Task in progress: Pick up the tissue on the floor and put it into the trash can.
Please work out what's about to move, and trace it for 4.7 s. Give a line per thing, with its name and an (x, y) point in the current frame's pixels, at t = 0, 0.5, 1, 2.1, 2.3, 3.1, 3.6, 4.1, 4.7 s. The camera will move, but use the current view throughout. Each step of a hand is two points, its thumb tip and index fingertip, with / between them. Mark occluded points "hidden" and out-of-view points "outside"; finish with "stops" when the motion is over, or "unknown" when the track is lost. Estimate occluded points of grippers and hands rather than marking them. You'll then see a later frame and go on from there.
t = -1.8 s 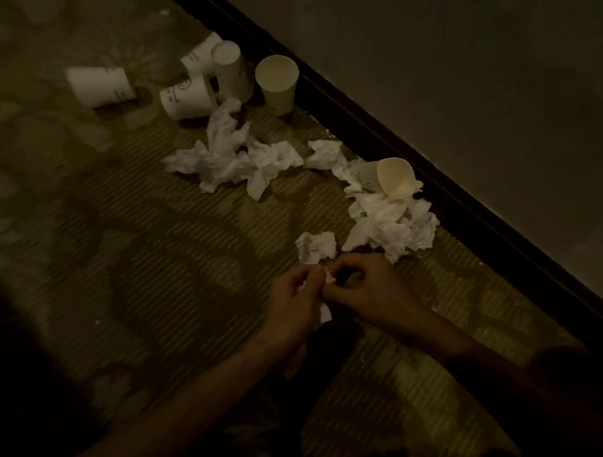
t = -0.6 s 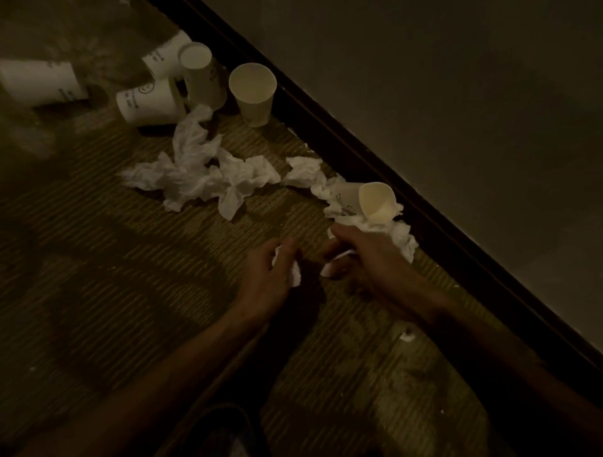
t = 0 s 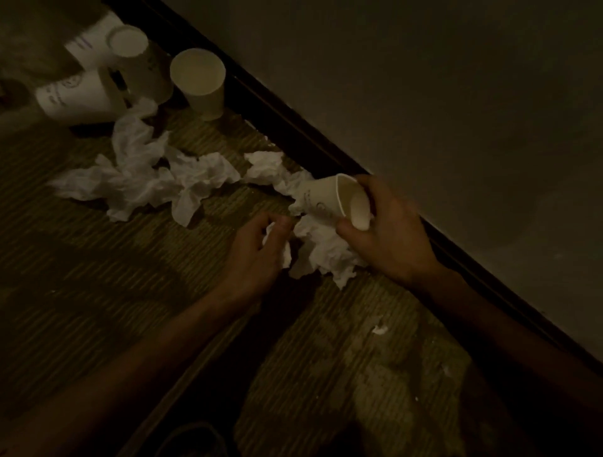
small crumpled white tissue wad: (280, 245) outside hidden outside outside hidden hidden hidden hidden
dented white smiley paper cup: (334, 201) outside hidden hidden hidden hidden hidden hidden hidden
bunch of crumpled white tissues: (316, 236) (316, 236) (316, 236) (316, 236) (316, 236) (316, 236) (316, 236) (316, 236) (346, 225)
left hand: (285, 217)/(294, 232) outside unknown
right hand: (337, 221)/(349, 180) outside unknown

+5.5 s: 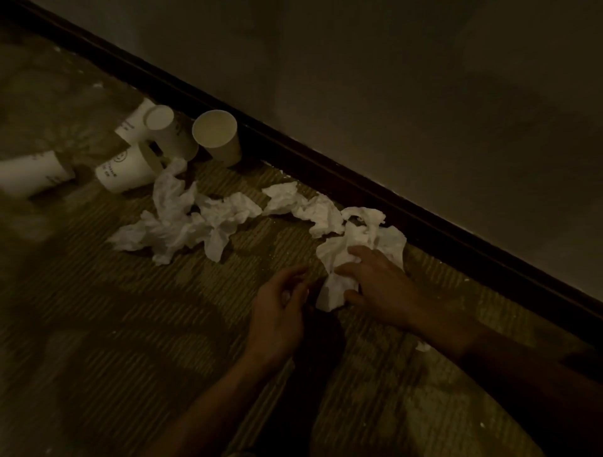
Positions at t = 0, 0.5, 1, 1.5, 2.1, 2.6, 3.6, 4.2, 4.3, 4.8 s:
bunch of crumpled white tissues: (351, 247) (333, 232) (325, 229) (322, 233) (300, 271) (281, 282) (240, 266) (230, 268) (238, 259) (277, 272)
left hand: (301, 280)/(311, 263) (298, 258)/(319, 254) (303, 256)/(317, 261) (287, 246)/(322, 265) (283, 237)/(295, 228) (282, 257)/(294, 268) (244, 238)/(258, 250) (222, 226)/(243, 237) (221, 222)/(248, 232) (265, 241)/(275, 250)
right hand: (340, 289)/(329, 263) (303, 298)/(304, 284) (360, 249)/(356, 243) (380, 251)/(374, 248) (298, 286)/(303, 269) (284, 292)/(289, 288) (266, 212)/(264, 232) (253, 228)/(253, 228) (246, 259)/(243, 264) (303, 262)/(294, 245)

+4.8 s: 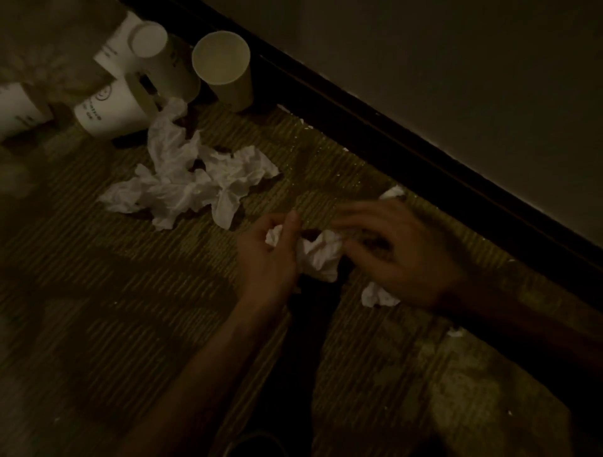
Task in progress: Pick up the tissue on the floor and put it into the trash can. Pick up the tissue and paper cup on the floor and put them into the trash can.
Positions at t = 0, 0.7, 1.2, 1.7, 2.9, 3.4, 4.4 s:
bunch of crumpled white tissues: (309, 251) (353, 295) (601, 305) hidden hidden hidden hidden
left hand: (293, 210)/(305, 223) (374, 295)/(368, 269) outside unknown
right hand: (341, 240)/(329, 217) (373, 324)/(375, 313) (556, 298)/(584, 307) unknown

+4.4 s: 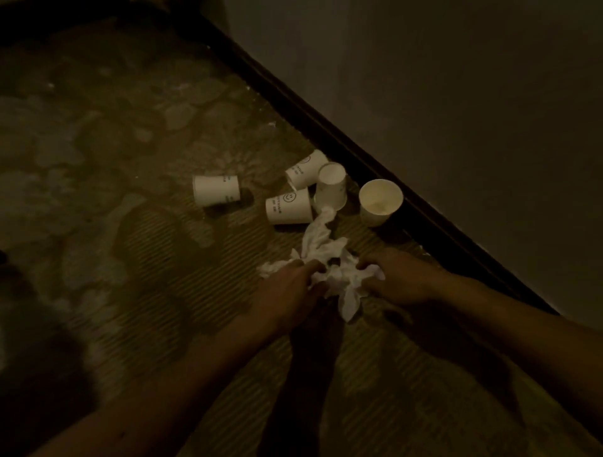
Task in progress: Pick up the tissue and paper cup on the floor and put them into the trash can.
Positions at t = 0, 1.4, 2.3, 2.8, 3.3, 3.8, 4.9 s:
bunch of crumpled white tissues: (330, 266) (287, 270) (305, 252) (300, 262) (309, 254) (277, 293) (280, 261)
left hand: (326, 280)/(326, 268) (269, 299)/(267, 286) (200, 280)/(238, 311) (248, 281)/(266, 292) (262, 275)/(272, 289) (251, 271)/(265, 269) (264, 247)/(261, 238)
right hand: (357, 279)/(352, 262) (323, 288)/(292, 323) (255, 267)/(265, 277) (250, 319)/(244, 308) (277, 295)/(282, 280) (275, 294)/(278, 287) (292, 257)/(293, 245)

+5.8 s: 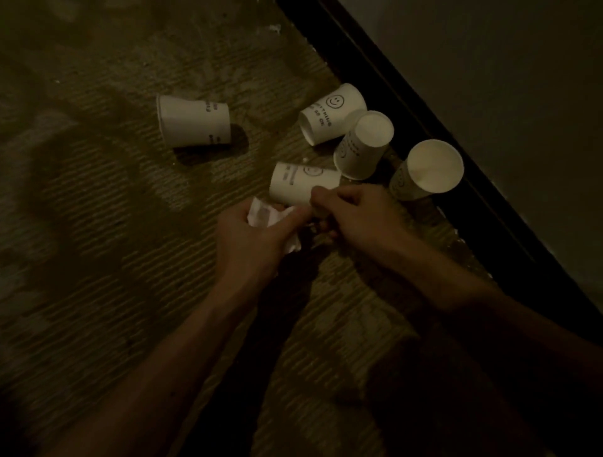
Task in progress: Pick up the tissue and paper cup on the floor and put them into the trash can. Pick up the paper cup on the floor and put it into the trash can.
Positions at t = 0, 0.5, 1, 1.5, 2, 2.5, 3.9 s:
bunch of crumpled white tissues: (273, 221) (565, 323) hidden hidden hidden hidden hidden
white smiley paper cup: (304, 185) outside hidden hidden hidden hidden hidden
left hand: (306, 202)/(288, 219) outside/(573, 319) unknown
right hand: (312, 189)/(307, 203) outside unknown

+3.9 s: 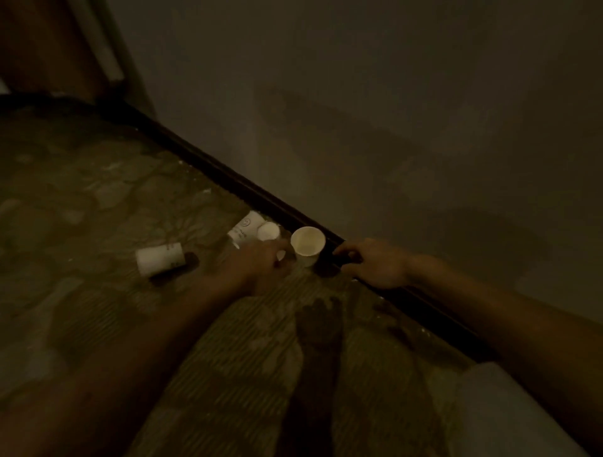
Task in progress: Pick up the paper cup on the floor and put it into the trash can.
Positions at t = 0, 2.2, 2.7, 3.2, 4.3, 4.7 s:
white smiley paper cup: (307, 245) (409, 288) outside hidden hidden hidden
right hand: (339, 265)/(331, 248) (414, 271)/(430, 292) outside unknown

